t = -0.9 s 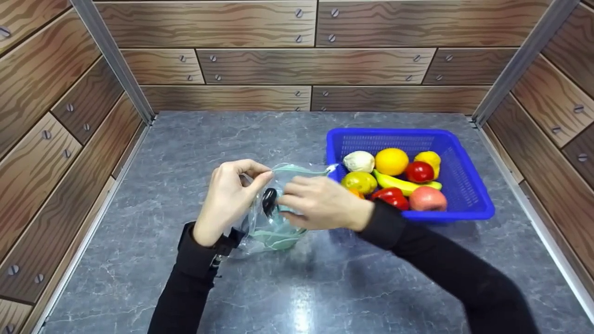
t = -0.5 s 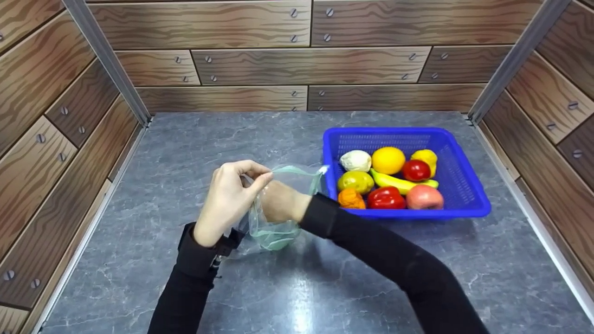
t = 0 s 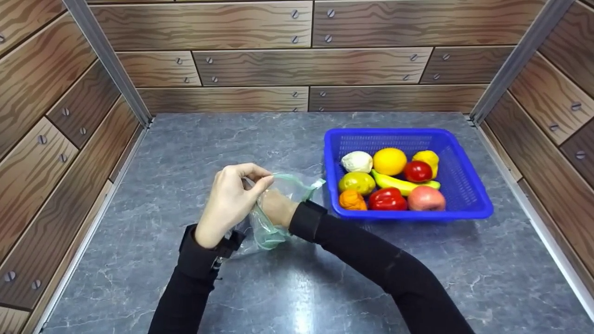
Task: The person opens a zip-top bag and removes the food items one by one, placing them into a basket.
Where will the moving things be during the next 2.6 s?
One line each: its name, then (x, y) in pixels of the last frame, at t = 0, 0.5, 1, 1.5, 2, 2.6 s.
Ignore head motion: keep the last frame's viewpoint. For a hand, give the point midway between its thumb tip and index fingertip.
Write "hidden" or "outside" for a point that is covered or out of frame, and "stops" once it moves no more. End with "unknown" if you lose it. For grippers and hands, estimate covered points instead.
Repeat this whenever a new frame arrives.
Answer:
clear zip-top bag with green seal: (274, 210) (271, 207) (268, 207) (267, 199) (261, 197) (259, 189)
dark purple eggplant: hidden hidden hidden (288, 200) (356, 174) (401, 170)
right hand: (261, 209) (262, 208) (270, 196) (301, 204) (366, 180) (413, 177)

